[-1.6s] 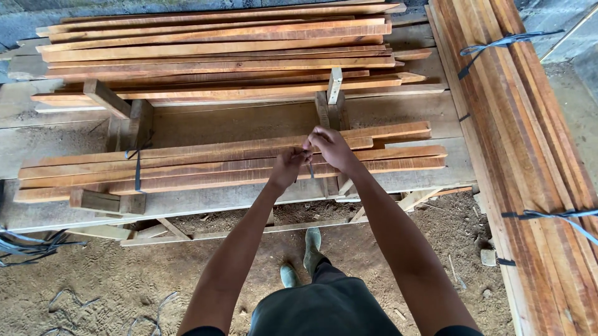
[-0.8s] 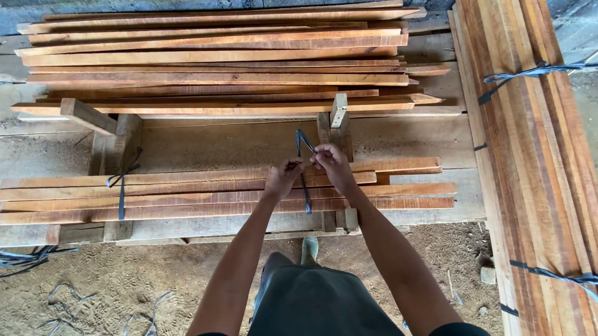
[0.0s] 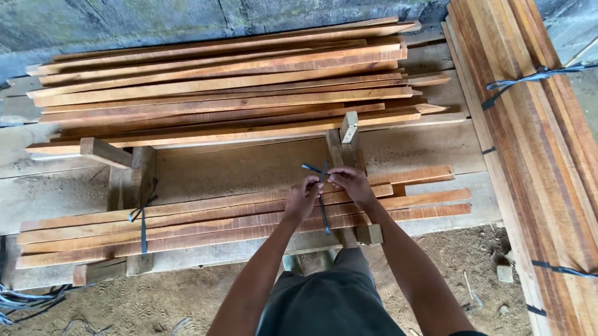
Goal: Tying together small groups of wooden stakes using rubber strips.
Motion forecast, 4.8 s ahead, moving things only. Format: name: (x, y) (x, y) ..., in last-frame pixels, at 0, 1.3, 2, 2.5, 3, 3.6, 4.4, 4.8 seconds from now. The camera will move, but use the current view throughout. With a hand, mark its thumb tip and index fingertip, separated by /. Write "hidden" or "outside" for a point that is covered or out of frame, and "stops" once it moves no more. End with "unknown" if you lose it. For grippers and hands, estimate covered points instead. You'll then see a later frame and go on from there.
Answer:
black rubber strip: (321, 190) (335, 192) (332, 185) (334, 179) (329, 180) (329, 177) (335, 178) (332, 181)
left hand: (318, 183)/(317, 180) (333, 178)/(329, 197) (326, 169)/(331, 180) (320, 167)/(326, 167) (326, 166)/(315, 188) (323, 175)/(318, 172) (335, 187)/(328, 195) (327, 170)/(334, 184)
right hand: (331, 176)/(329, 172) (339, 174)/(336, 174) (341, 183)/(339, 178) (338, 152)/(339, 161) (332, 164)/(333, 161) (331, 166)/(330, 161) (335, 160)/(340, 165) (334, 149)/(329, 153)

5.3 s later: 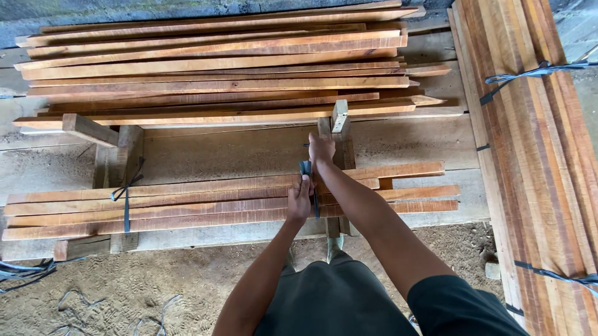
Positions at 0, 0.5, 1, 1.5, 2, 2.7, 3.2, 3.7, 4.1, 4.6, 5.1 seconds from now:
left hand: (302, 175)/(312, 190) (300, 181)/(308, 195) (298, 181)/(306, 196) (300, 182)/(304, 201) (307, 184)/(310, 200) (301, 179)/(307, 197) (301, 181)/(310, 195) (299, 172)/(303, 187) (297, 174)/(302, 191) stops
right hand: (313, 135)/(313, 147) (292, 154)/(298, 163) (292, 153)/(298, 164) (295, 147)/(300, 160) (291, 152)/(299, 161) (296, 148)/(300, 159) (292, 151)/(297, 161) (296, 147)/(302, 159) (294, 146)/(301, 159) (291, 152)/(299, 162) (294, 148)/(303, 160)

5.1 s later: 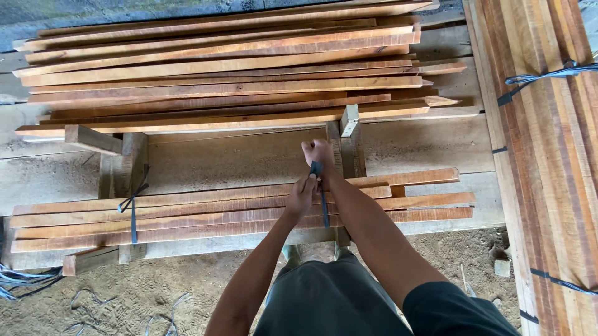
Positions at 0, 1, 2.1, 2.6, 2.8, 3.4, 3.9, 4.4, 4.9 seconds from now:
left hand: (313, 171)/(315, 189) (316, 173)/(320, 192) (302, 156)/(310, 170) (314, 177)/(310, 183) (317, 173)/(313, 181) (321, 170)/(319, 175) (325, 180)/(316, 176) (324, 175)/(318, 175) (322, 174)/(316, 175)
right hand: (304, 142)/(314, 154) (314, 142)/(320, 154) (323, 195)/(320, 191) (325, 190)/(322, 189) (327, 190)/(319, 185) (340, 167)/(334, 173) (310, 157)/(308, 156) (324, 170)/(325, 166) (326, 180)/(323, 174)

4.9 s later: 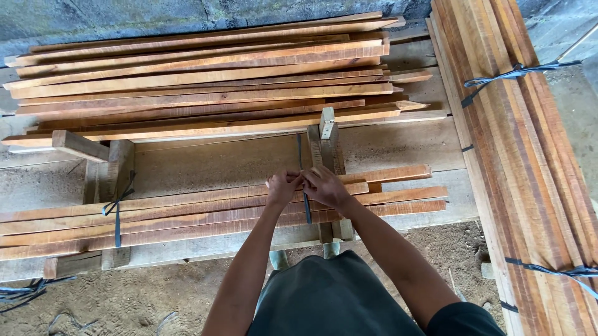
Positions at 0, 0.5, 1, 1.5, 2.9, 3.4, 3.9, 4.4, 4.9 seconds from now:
black rubber strip: (305, 187) (302, 187) (303, 189) (304, 188) (301, 186) (300, 186) (300, 191) (310, 194) (325, 166)
left hand: (303, 177)/(298, 179) (299, 182)/(289, 174) (299, 187)/(287, 182) (301, 183)/(292, 182) (296, 184)/(295, 183) (293, 182)/(296, 188) (292, 183)/(293, 193) (279, 194)/(287, 183) (252, 196)/(244, 190)
right hand: (305, 181)/(301, 175) (303, 181)/(305, 181) (304, 180)/(304, 179) (304, 177)/(307, 182) (302, 170)/(305, 169) (298, 158)/(308, 167) (288, 167)/(298, 171) (296, 160)/(303, 158) (283, 187)/(291, 183)

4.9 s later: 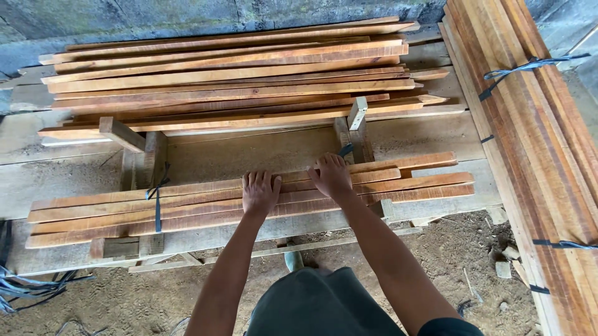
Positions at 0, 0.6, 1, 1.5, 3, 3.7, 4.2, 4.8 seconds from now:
small bundle of wooden stakes: (252, 201) (253, 202) (249, 202) (242, 203) (243, 161) (241, 164) (248, 161) (250, 164)
left hand: (280, 178)/(271, 173) (281, 194)/(268, 175) (238, 227)/(239, 189) (185, 223)/(192, 196) (203, 173)/(181, 159) (206, 176)/(182, 162) (217, 174)/(196, 154) (287, 170)/(276, 145)
right hand: (310, 168)/(319, 165) (313, 189)/(322, 168) (318, 219)/(309, 184) (322, 206)/(308, 181) (274, 167)/(292, 149) (273, 168)/(293, 150) (277, 167)/(295, 146) (346, 163)/(342, 137)

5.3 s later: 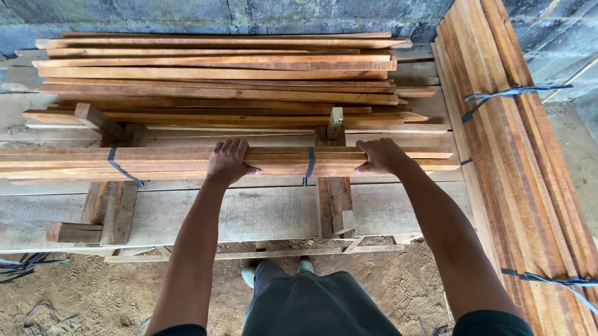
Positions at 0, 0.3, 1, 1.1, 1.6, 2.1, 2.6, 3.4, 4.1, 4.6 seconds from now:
left hand: (254, 173)/(245, 148) (253, 173)/(244, 150) (287, 170)/(276, 141) (307, 171)/(299, 142) (305, 170)/(305, 144) (307, 171)/(305, 145) (307, 171)/(306, 143) (173, 179)/(165, 154) (169, 180)/(162, 154) (173, 176)/(166, 152)
right hand: (362, 171)/(359, 150) (361, 171)/(353, 141) (362, 168)/(355, 146) (361, 167)/(354, 143) (380, 168)/(374, 143) (355, 168)/(360, 151) (327, 167)/(331, 151) (282, 180)/(284, 148) (243, 178)/(251, 157) (244, 175)/(252, 153)

